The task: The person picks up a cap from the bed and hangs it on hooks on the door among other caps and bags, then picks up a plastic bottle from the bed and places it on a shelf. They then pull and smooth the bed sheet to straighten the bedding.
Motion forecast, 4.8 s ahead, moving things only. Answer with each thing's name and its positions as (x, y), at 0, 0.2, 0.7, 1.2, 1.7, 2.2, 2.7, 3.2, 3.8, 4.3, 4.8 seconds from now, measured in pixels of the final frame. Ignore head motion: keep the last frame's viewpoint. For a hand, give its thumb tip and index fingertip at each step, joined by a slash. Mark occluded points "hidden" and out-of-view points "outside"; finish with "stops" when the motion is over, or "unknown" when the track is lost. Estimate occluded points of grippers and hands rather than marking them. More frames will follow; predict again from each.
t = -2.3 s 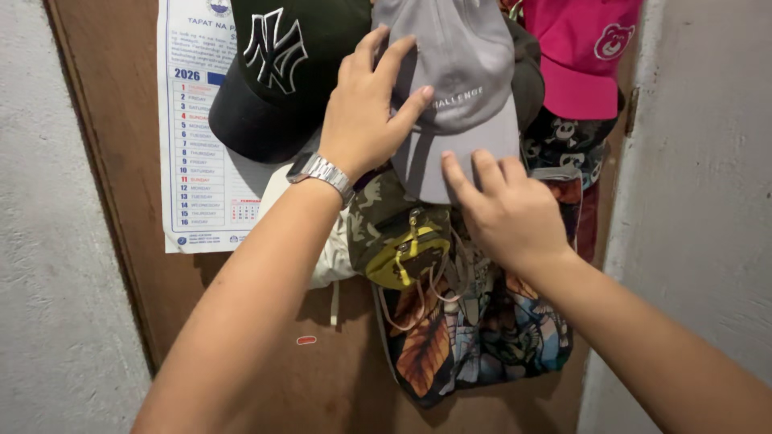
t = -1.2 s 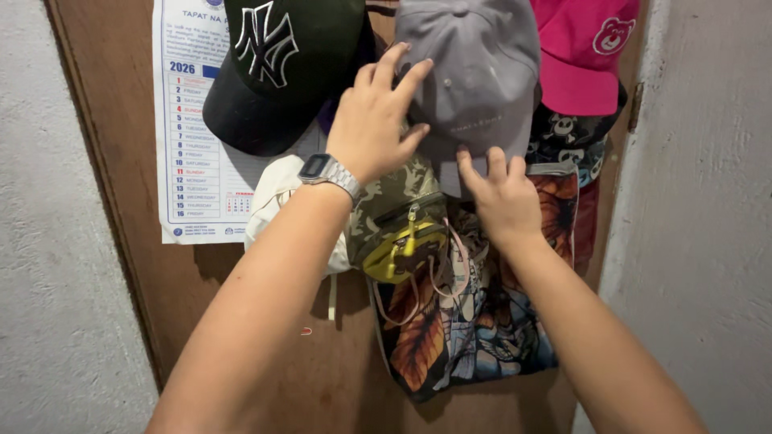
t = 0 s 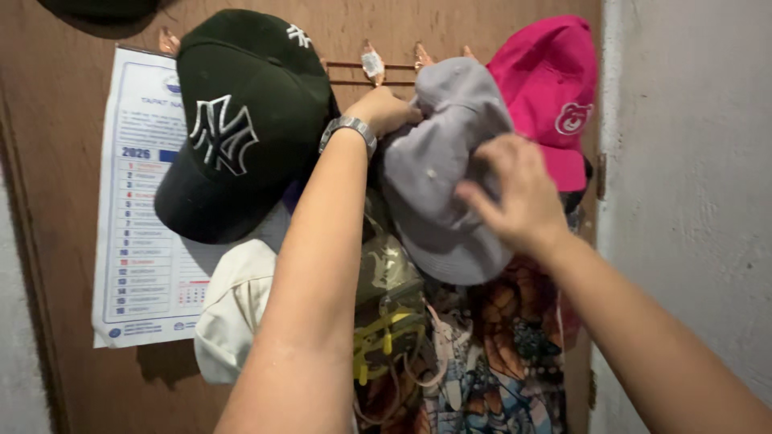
gray baseball cap: (454, 171) (452, 169) (436, 131) (431, 161) (440, 158) (438, 168) (439, 179) (439, 180) (445, 176) stops
black NY baseball cap: (245, 123) (245, 123) (245, 123) (245, 123) (245, 123) (245, 123) (245, 123) (272, 144) (248, 125) (277, 120) (261, 140)
left hand: (437, 115)/(412, 113) (442, 97)/(433, 101) (397, 19)/(394, 9) (369, 71)/(369, 71) (378, 65)/(379, 63) (400, 89)/(384, 85) (432, 108)/(397, 78) (289, 102)/(270, 100) (184, 170)/(190, 183) (273, 173)/(281, 189) (268, 210)/(289, 228)
right hand: (461, 190)/(482, 151) (469, 130)/(492, 104) (465, 76)/(473, 52) (444, 106)/(444, 90) (455, 108)/(463, 83) (461, 142)/(474, 105) (486, 205)/(507, 171) (481, 194)/(512, 158) (235, 278)/(256, 241) (315, 283)/(337, 241) (343, 284)/(368, 239)

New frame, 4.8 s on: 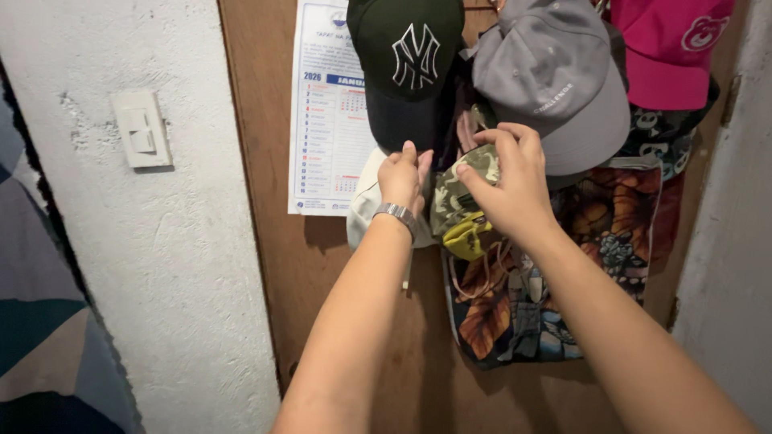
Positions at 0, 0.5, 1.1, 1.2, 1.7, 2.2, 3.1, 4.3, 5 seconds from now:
black NY baseball cap: (408, 63) (408, 120) hidden hidden hidden hidden hidden hidden hidden
left hand: (406, 119)/(418, 134) (321, 139)/(322, 138) (210, 269)/(210, 271) (190, 303)/(188, 306) outside unknown
right hand: (463, 171)/(483, 138) (414, 174)/(429, 143) (294, 253)/(300, 231) (269, 264)/(273, 242) (35, 430)/(31, 397) outside outside outside outside

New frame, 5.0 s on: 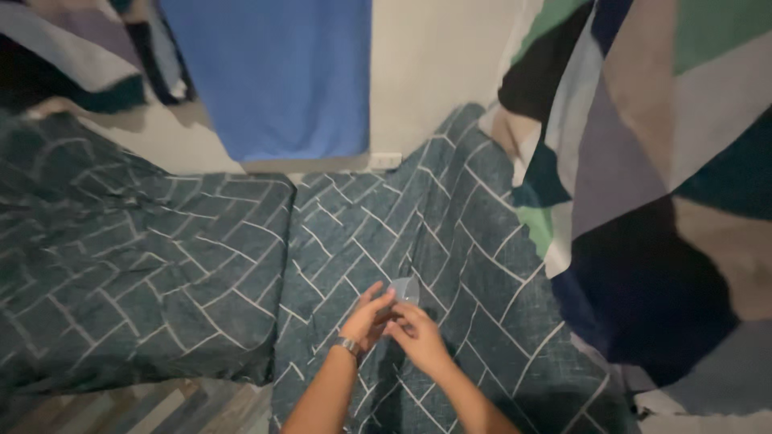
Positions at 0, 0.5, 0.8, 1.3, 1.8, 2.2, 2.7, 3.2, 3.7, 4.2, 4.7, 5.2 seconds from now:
clear plastic bottle cap: (404, 291) (349, 286) (316, 313) (109, 424) outside outside outside outside hidden hidden hidden hidden
left hand: (392, 287)/(385, 278) (332, 265)/(356, 266) (340, 319)/(344, 310) outside/(92, 421) outside outside outside unknown
right hand: (387, 323)/(388, 304) (371, 306)/(380, 270) (315, 358)/(323, 294) outside/(86, 398) outside outside outside outside unknown

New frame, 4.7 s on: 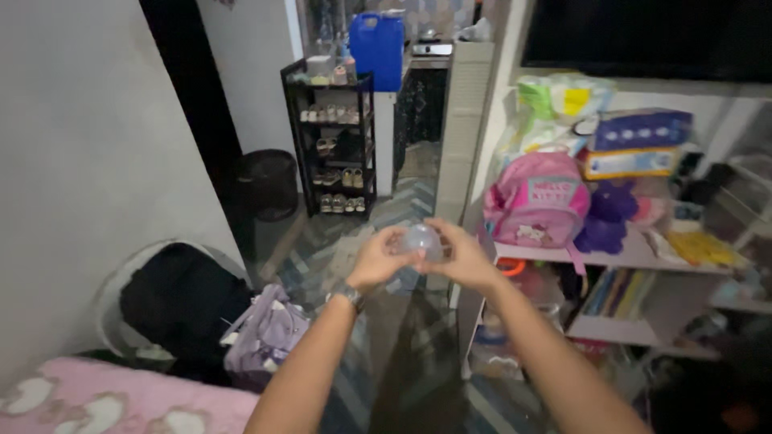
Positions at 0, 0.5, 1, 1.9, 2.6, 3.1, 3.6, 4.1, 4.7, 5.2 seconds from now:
clear plastic bottle cap: (421, 242) (410, 164) (375, 129) (374, 85) (354, 77) (357, 57) (357, 65) stops
left hand: (431, 250)/(416, 220) (415, 166)/(400, 156) (376, 130)/(369, 122) (379, 82)/(369, 78) (354, 74)/(349, 68) (350, 60)/(346, 55) (358, 62)/(353, 55) (360, 62)/(361, 49) (380, 73)/(385, 59) (417, 92)/(424, 82)
right hand: (414, 265)/(421, 217) (411, 171)/(411, 139) (371, 131)/(376, 107) (374, 83)/(376, 66) (348, 74)/(352, 58) (350, 59)/(357, 40) (352, 66)/(356, 48) (358, 70)/(363, 49) (380, 80)/(393, 68) (418, 99)/(435, 89)

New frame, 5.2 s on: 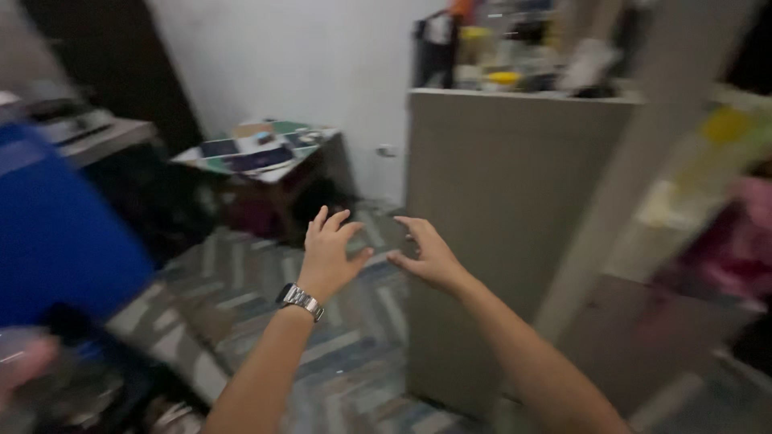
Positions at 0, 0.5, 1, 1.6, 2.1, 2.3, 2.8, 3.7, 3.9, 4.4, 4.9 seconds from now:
left hand: (373, 251)/(362, 223) (573, 257)/(569, 234) outside outside outside outside outside outside outside outside outside
right hand: (390, 259)/(396, 219) (587, 270)/(595, 235) outside outside outside outside outside outside outside outside outside

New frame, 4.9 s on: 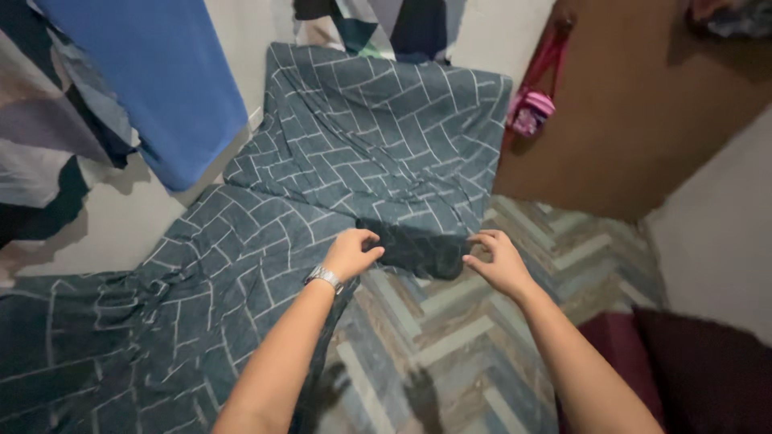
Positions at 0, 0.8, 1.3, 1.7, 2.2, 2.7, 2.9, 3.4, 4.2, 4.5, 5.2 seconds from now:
gray-blue herringbone sheet: (374, 157) (374, 157) (374, 157) (374, 157) (392, 163) (396, 155) (394, 144) (391, 128) stops
left hand: (392, 247)/(384, 232) (371, 139)/(364, 135) (384, 135)/(377, 134) (377, 164)/(372, 165) (388, 186)/(386, 171) (400, 162)/(408, 150) (402, 164)/(405, 157) (392, 133)/(400, 122) (400, 115)/(397, 117) (389, 109)/(386, 109) (383, 73)/(379, 77)
right hand: (459, 256)/(463, 233) (432, 150)/(438, 140) (442, 144)/(446, 138) (428, 163)/(430, 159) (412, 190)/(413, 181) (428, 196)/(425, 196) (434, 174)/(430, 174) (433, 85)/(434, 100) (425, 116)/(430, 121) (450, 123)/(453, 125) (429, 105)/(429, 105)

